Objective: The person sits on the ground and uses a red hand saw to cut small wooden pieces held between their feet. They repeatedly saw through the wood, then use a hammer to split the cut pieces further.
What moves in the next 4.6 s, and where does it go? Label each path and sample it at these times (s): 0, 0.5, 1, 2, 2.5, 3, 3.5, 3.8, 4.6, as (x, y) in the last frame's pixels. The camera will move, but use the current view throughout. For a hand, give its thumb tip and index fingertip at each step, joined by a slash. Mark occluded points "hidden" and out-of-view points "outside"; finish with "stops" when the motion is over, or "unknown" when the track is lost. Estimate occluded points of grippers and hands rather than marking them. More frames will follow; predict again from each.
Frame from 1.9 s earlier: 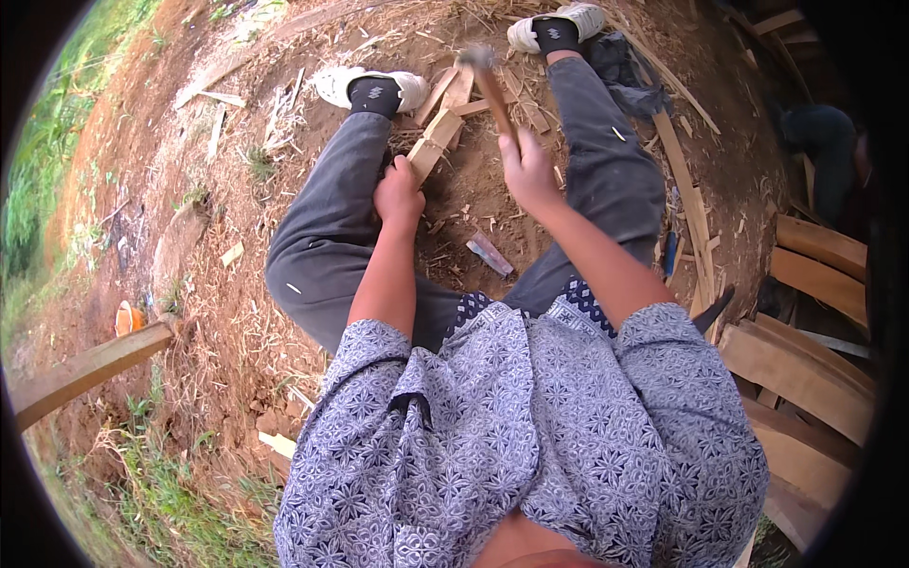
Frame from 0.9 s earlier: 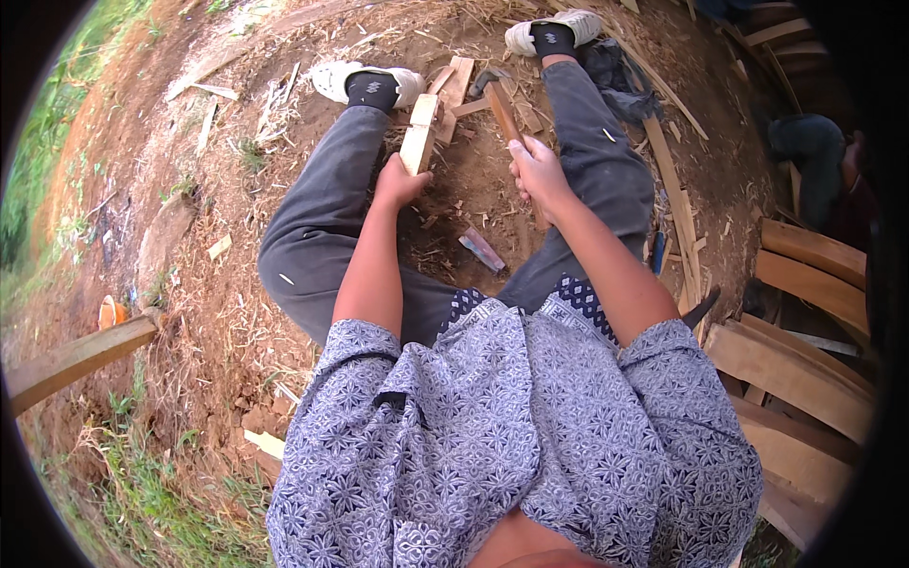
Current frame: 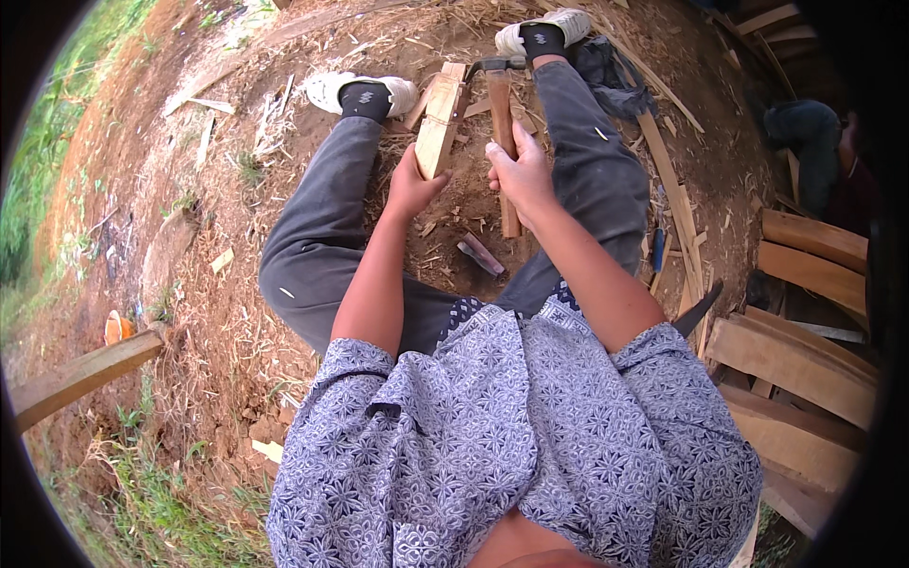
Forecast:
claw hammer with wooden handle: (503, 128) (487, 122) (530, 111) (661, 166) (665, 343) (662, 312) (656, 323) stops
short wooden block: (439, 122) (437, 129) (455, 119) (447, 148) (462, 190) (455, 200) (448, 211) stops
small purple sanding block: (480, 256) (480, 256) (480, 256) (480, 256) (480, 256) (480, 256) (469, 258) (485, 234) (492, 264)
left hand: (450, 173)/(430, 145) (455, 177)/(429, 159) (466, 166)/(441, 143) (450, 197)/(447, 189) (448, 218)/(434, 201) (428, 241)/(428, 198) (453, 266)/(459, 260) (469, 241)/(469, 228) (472, 261)/(471, 253)
right hand: (488, 145)/(506, 122) (481, 147)/(502, 113) (528, 141)/(538, 108) (624, 164)/(622, 162) (638, 336)/(640, 339) (634, 307)/(649, 305) (639, 269)/(653, 266) (634, 239)/(644, 235) (675, 228)/(685, 226)

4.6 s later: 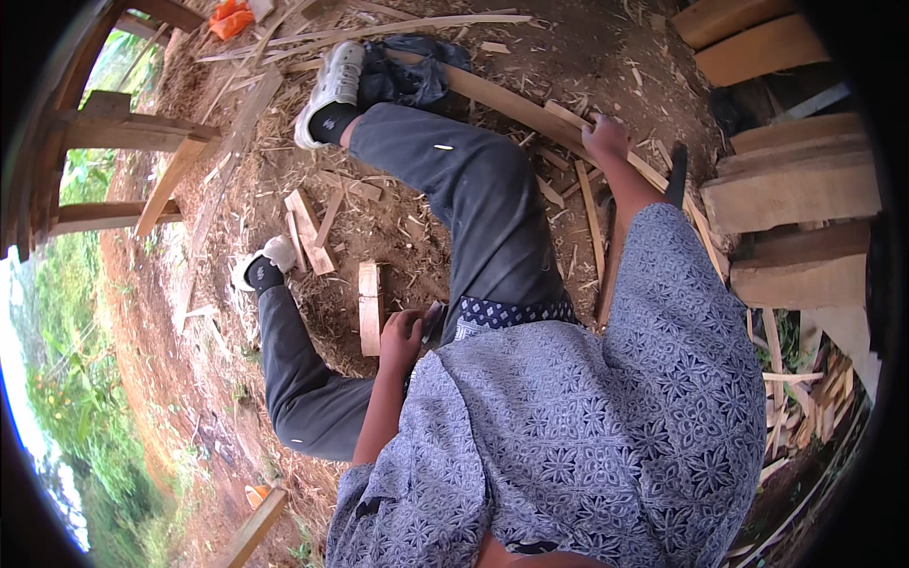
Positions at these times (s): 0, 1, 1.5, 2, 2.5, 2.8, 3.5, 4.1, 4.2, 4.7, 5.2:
red-handled hand saw: (675, 187) (675, 187) (675, 187) (629, 196) (649, 185) (630, 189) (623, 192) (581, 66) (464, 114) (305, 323) (309, 318)
long thin wooden strip: (625, 156) (426, 265) (264, 364) (273, 372) (275, 371) (277, 380) (275, 378) (276, 376) (276, 376) (275, 376) (279, 367)
left hand: (420, 322)/(417, 315) (359, 225)/(268, 189) (290, 345)/(281, 340) (291, 333)/(279, 324) (288, 316)/(287, 313) (289, 330)/(282, 322) (304, 326)/(282, 313) (305, 322)/(284, 313) (303, 316)/(282, 310) (293, 313)/(291, 311) (300, 291)/(295, 294)

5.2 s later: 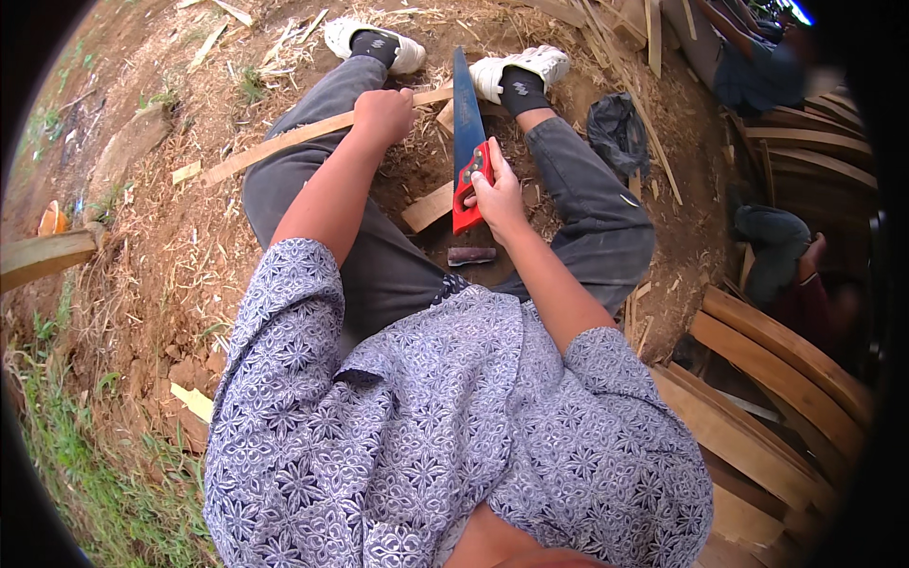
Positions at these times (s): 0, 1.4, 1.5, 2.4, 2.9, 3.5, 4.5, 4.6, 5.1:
red-handled hand saw: (469, 145) (465, 149) (466, 152) (467, 157) (472, 157) (470, 155) (482, 135) (486, 140) (473, 155)
right hand: (476, 175)/(494, 139) (479, 183)/(495, 144) (479, 189)/(497, 151) (485, 193)/(499, 152) (492, 191)/(507, 155) (486, 184)/(503, 148) (524, 149)/(558, 109) (525, 163)/(547, 130) (498, 184)/(514, 159)

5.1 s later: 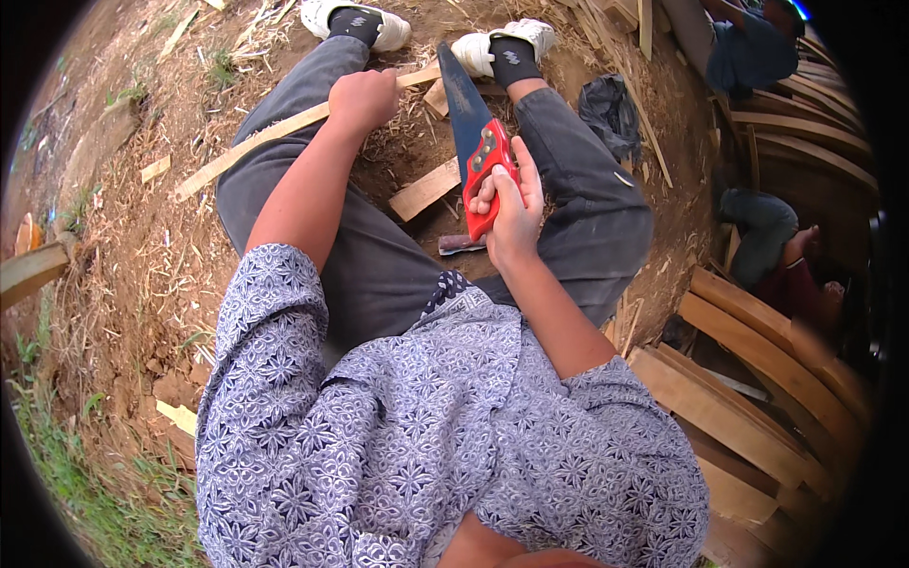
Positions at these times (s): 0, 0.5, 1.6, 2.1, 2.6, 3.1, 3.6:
red-handled hand saw: (473, 138) (482, 146) (490, 156) (486, 156) (586, 129) (657, 306) (623, 306)
long thin wooden strip: (307, 116) (338, 155) (339, 160) (338, 161) (369, 137) (448, 165) (448, 165)
left hand: (400, 86)/(383, 86) (405, 115)/(398, 110) (403, 111)/(387, 111) (402, 113)/(387, 113) (426, 111)/(409, 100) (405, 501)/(402, 456) (391, 471)/(378, 463)
right hand: (497, 169)/(511, 141) (498, 175)/(508, 145) (493, 210)/(508, 176) (498, 211)/(506, 180) (613, 180)/(617, 152) (632, 320)/(644, 308) (578, 322)/(596, 309)

